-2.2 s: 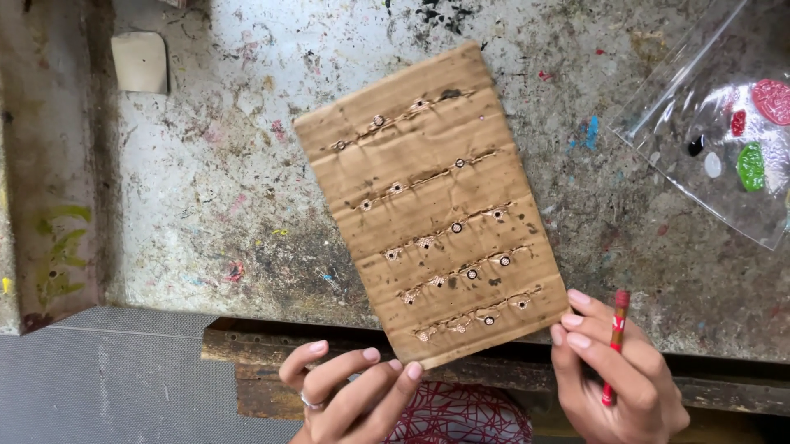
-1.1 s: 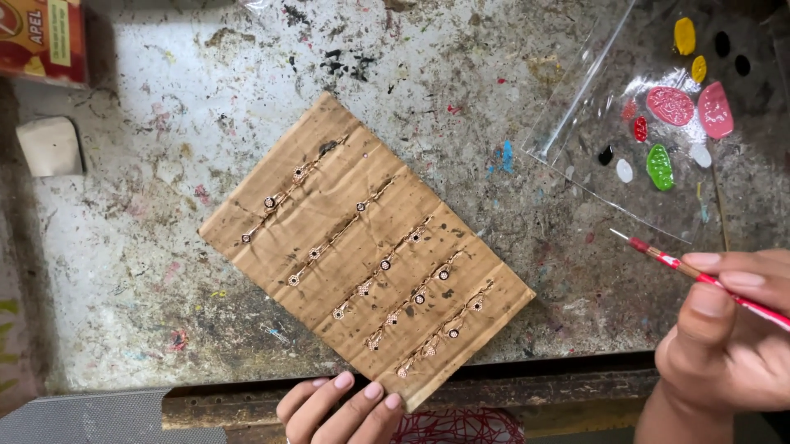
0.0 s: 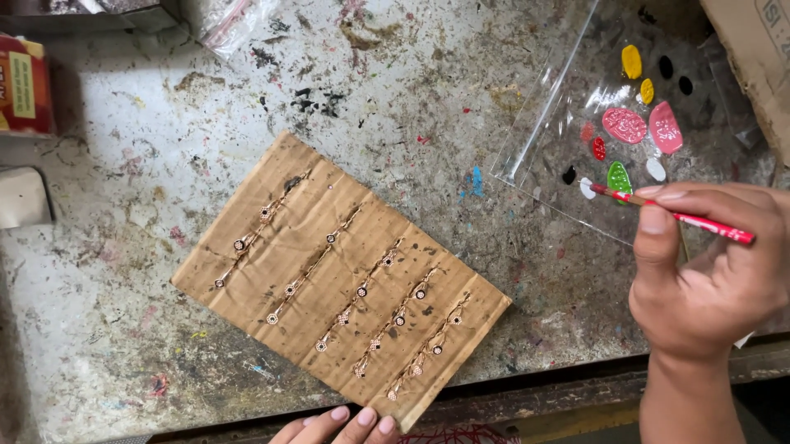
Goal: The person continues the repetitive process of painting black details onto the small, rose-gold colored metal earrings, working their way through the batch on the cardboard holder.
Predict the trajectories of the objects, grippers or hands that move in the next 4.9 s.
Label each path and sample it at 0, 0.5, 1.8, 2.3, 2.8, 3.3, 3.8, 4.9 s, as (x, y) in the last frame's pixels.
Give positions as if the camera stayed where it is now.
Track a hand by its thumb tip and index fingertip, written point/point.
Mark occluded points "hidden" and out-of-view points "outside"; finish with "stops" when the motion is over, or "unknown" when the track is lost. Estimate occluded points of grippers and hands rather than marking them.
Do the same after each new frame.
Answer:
fine red paintbrush: (669, 212) (676, 241) (515, 402) (512, 402) (509, 399) (509, 399) (511, 400) (647, 385)
right hand: (655, 198)/(678, 201) (673, 242)/(686, 238) (514, 410)/(539, 403) (510, 414)/(537, 405) (509, 409)/(537, 402) (509, 407)/(537, 403) (515, 408)/(541, 403) outside/(652, 375)

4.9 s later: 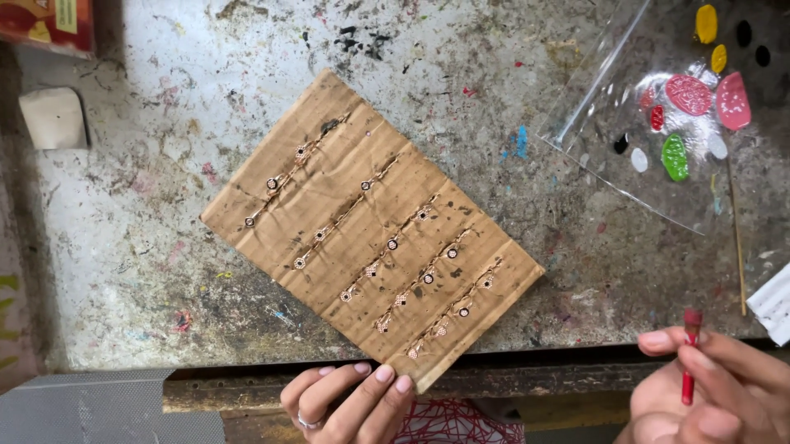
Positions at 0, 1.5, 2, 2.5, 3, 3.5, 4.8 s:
fine red paintbrush: (690, 356) outside outside (757, 386) (709, 320) (749, 295) (775, 164)
right hand: (726, 423)/(694, 349) outside outside (783, 342)/(730, 332) (680, 300)/(702, 304) (708, 267)/(725, 272) (733, 142)/(759, 145)

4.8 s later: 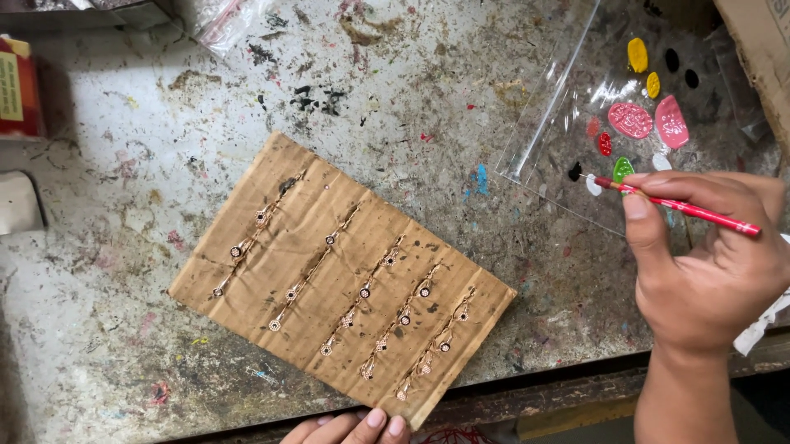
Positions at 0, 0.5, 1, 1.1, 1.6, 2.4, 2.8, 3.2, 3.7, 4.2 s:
fine red paintbrush: (671, 203) (667, 203) (700, 226) (694, 267) (508, 409) (491, 410) stops
right hand: (634, 182)/(656, 186) (630, 180)/(649, 186) (677, 211)/(697, 221) (672, 261)/(697, 261) (489, 412)/(514, 407) (475, 413)/(495, 407) stops

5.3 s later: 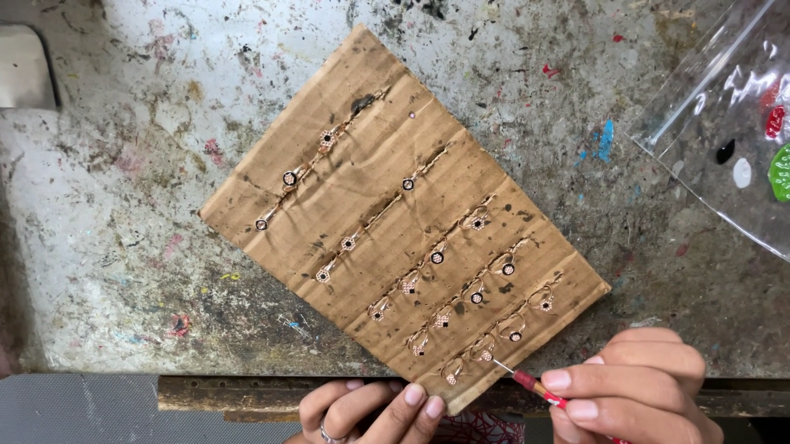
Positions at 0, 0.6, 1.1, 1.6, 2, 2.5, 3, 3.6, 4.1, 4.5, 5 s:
cardboard holder with rose-gold jewelry: (404, 227) (404, 227) (404, 227) (404, 227) (404, 227) (407, 238) (411, 241) (403, 245) stops
fine red paintbrush: (579, 413) (579, 412) (580, 411) (581, 413) (751, 383) outside outside outside outside (598, 425) (586, 421)
left hand: (429, 392)/(424, 399) (428, 391)/(423, 398) (427, 390)/(424, 399) (428, 392)/(431, 400) (427, 380)/(411, 385) (446, 377)/(433, 384) (452, 386)/(458, 394) (452, 381)/(433, 389) (449, 392)/(452, 405) (450, 391)/(455, 402) (443, 393)/(452, 403)
right hand: (557, 400)/(584, 408) (557, 398)/(584, 407) (558, 401)/(584, 408) (561, 402)/(586, 411) (706, 349)/(734, 356) outside outside outside (621, 433)/(639, 431) (577, 420)/(591, 419) (568, 413)/(581, 414)

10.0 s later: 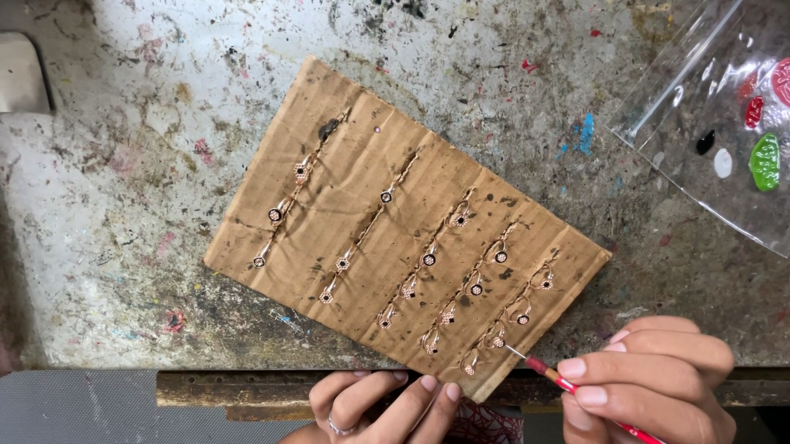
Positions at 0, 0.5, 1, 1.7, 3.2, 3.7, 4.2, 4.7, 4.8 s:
cardboard holder with rose-gold jewelry: (405, 232) (405, 232) (413, 214) (428, 226) (475, 245) (486, 238) stops
fine red paintbrush: (590, 400) (643, 409) (682, 401) outside outside (625, 440) (594, 426) (585, 423) (585, 423)
left hand: (444, 383)/(452, 391) (452, 380)/(465, 392) (470, 384)/(492, 391) (395, 400)/(401, 394) (394, 403)/(404, 396) (389, 411)/(401, 394) (387, 423)/(399, 395) (392, 408)/(401, 393) (389, 408)/(398, 392)
right hand: (573, 394)/(586, 396) (618, 396)/(653, 401) (643, 384)/(678, 381) outside outside (581, 422)/(598, 423) (557, 413)/(570, 410) (553, 407)/(564, 413) (551, 410)/(563, 413)

